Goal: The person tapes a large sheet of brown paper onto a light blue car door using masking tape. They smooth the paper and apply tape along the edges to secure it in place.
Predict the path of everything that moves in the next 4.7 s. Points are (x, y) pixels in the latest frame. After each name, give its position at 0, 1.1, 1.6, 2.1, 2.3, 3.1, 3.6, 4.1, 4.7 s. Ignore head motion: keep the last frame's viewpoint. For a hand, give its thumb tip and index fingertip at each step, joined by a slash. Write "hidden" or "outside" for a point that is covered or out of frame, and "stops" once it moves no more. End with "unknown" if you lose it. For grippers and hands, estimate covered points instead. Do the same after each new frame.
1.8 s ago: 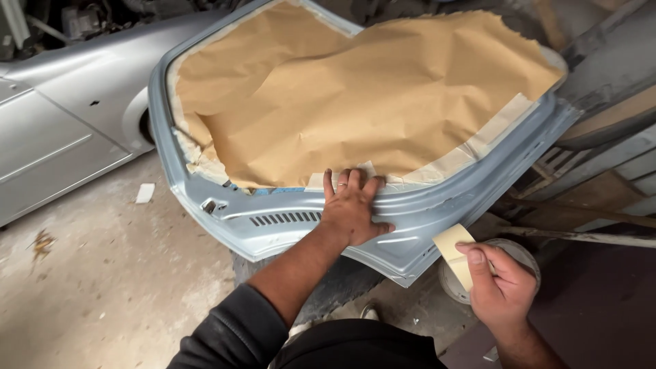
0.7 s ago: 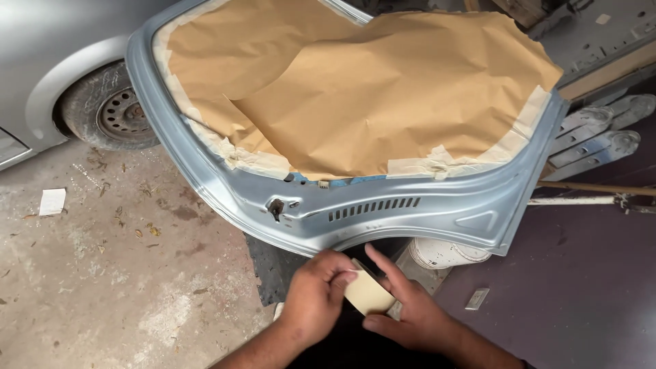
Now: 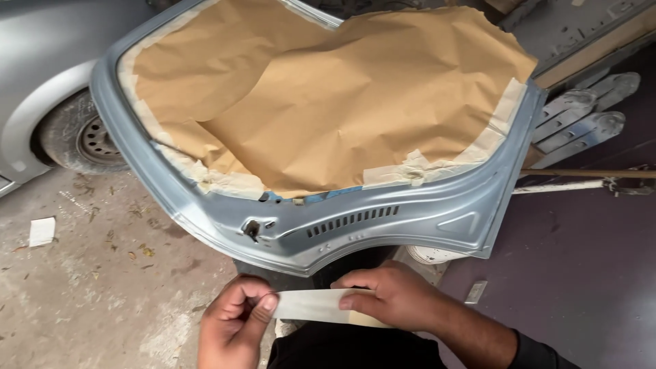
roll of masking tape: (369, 311) (474, 134) stops
long strip of masking tape: (311, 305) (309, 187) (351, 172) (345, 177) (340, 185) (339, 184) (337, 185) stops
left hand: (275, 302)/(274, 305) (292, 189)/(275, 191) (323, 183)/(320, 174) (313, 199)/(314, 202) (320, 207)/(310, 205) (315, 193)/(311, 191) (315, 192)/(312, 189) (312, 195)/(309, 189) (312, 197)/(307, 188)
right hand: (348, 303)/(339, 291) (476, 157)/(476, 112) (380, 173)/(381, 164) (363, 177)/(367, 168) (355, 184)/(359, 174) (351, 191)/(355, 176) stops

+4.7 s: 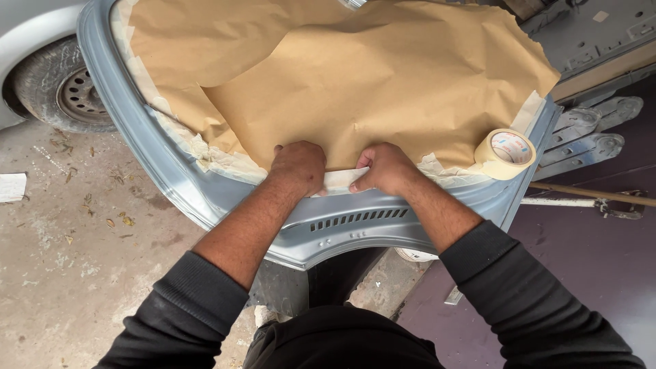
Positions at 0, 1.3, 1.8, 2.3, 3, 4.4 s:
left hand: (320, 189)/(315, 178) (316, 180)/(313, 177) (319, 182)/(312, 176) (316, 180)/(312, 177) stops
right hand: (357, 191)/(361, 175) (366, 184)/(371, 167) (371, 186)/(374, 170) (370, 186)/(374, 170) (373, 182)/(379, 172) (378, 186)/(382, 169)

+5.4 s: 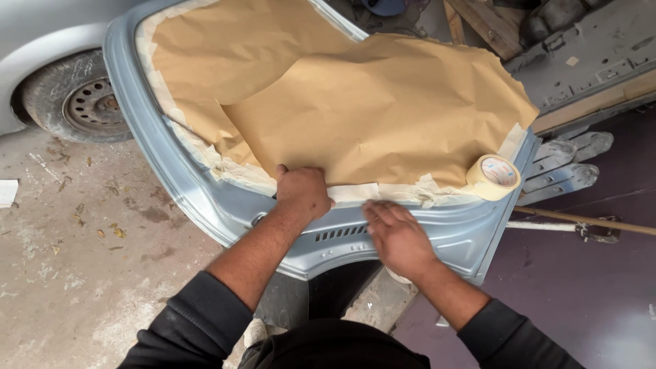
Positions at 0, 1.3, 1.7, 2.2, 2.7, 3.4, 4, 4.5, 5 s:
roll of masking tape: (494, 176) (494, 176) (494, 176) (494, 176) (494, 176) (494, 176) (450, 211) (387, 347) (365, 333)
left hand: (320, 196)/(316, 186) (327, 253)/(324, 220) (337, 245)/(332, 207) (342, 253)/(326, 200) (344, 243)/(347, 190) (329, 254)/(345, 207) (359, 313)/(355, 266) (349, 342)/(349, 338) outside
right hand: (367, 228)/(361, 210) (321, 234)/(338, 204) (327, 241)/(338, 198) (343, 233)/(363, 191) (339, 240)/(361, 186) (423, 224)/(415, 201) (443, 243)/(457, 211) (378, 367)/(379, 351) (343, 356)/(336, 321)

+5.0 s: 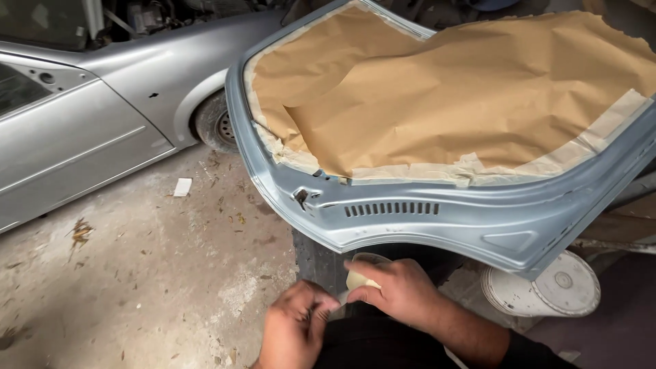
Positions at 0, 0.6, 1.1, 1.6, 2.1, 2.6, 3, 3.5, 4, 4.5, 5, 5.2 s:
roll of masking tape: (367, 275) (394, 158) (454, 148) stops
short piece of masking tape: (342, 298) (218, 228) (334, 171) (357, 170) stops
left hand: (324, 305)/(329, 305) (218, 245)/(217, 235) (334, 187)/(330, 179) (349, 176)/(353, 167) (349, 186)/(352, 175) (352, 185)/(357, 174) (349, 188)/(350, 177) (349, 185)/(348, 176) (354, 183)/(361, 175) (358, 186)/(363, 171) (358, 181)/(354, 181) (359, 184)/(356, 180)
right hand: (352, 298)/(350, 267) (386, 203)/(387, 175) (384, 175)/(397, 163) (378, 186)/(376, 182) (359, 195)/(376, 186) (371, 196)/(371, 182) (372, 195)/(376, 175) (372, 191)/(373, 170) (371, 186)/(368, 162) (368, 184)/(369, 160) (365, 179)/(368, 162) (366, 179)/(368, 165)

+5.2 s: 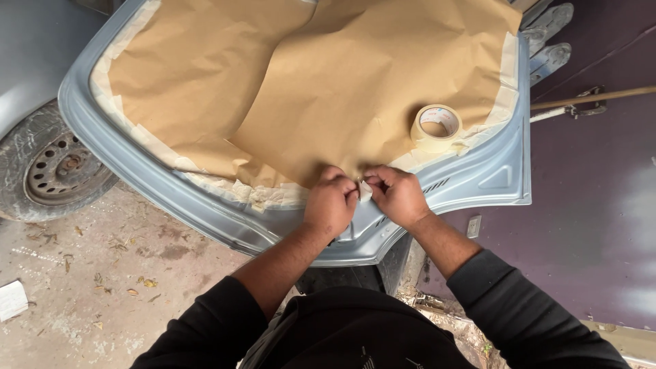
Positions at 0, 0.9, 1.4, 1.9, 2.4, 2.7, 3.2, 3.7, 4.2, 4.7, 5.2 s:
roll of masking tape: (436, 127) (436, 127) (407, 156) (407, 189) (420, 191) (416, 191) (409, 200) (431, 215) (501, 266) (537, 283) (527, 278)
split strip of masking tape: hidden hidden hidden hidden hidden hidden hidden hidden hidden (517, 261) (501, 273)
left hand: (357, 195)/(352, 192) (365, 205)/(362, 196) (359, 196)/(355, 182) (382, 176)/(386, 167) (388, 175)/(403, 152) (382, 184)/(392, 147) (373, 195)/(378, 178) (399, 203)/(393, 195) (466, 240)/(459, 217) (516, 276)/(513, 269) (487, 279)/(494, 279)
right hand: (370, 189)/(366, 175) (399, 174)/(394, 170) (410, 175)/(413, 164) (396, 209)/(410, 157) (413, 207)/(424, 161) (413, 207)/(423, 162) (402, 218)/(405, 173) (424, 232)/(436, 185) (490, 294)/(509, 248) (526, 308)/(543, 262) (518, 299)/(521, 247)

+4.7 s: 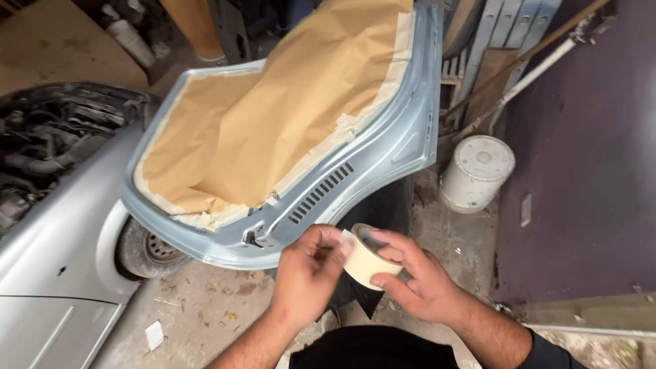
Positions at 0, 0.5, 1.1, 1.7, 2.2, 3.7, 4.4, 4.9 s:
roll of masking tape: (372, 257) (379, 256) (369, 254) (275, 251) (275, 175) (286, 151) stops
split strip of masking tape: (347, 239) (351, 254) (334, 260) (245, 259) (133, 220) (272, 203) (276, 202) (290, 206)
left hand: (343, 253)/(343, 247) (338, 261)/(341, 260) (311, 259)/(305, 264) (229, 248)/(226, 251) (112, 221)/(107, 221) (267, 201)/(268, 176) (270, 202)/(266, 195) (291, 209)/(292, 203)
right hand: (378, 285)/(375, 236) (378, 278)/(371, 226) (358, 278)/(352, 226) (270, 266)/(269, 262) (282, 195)/(276, 152) (280, 207)/(305, 169) (285, 200)/(293, 171) (287, 199)/(296, 166)

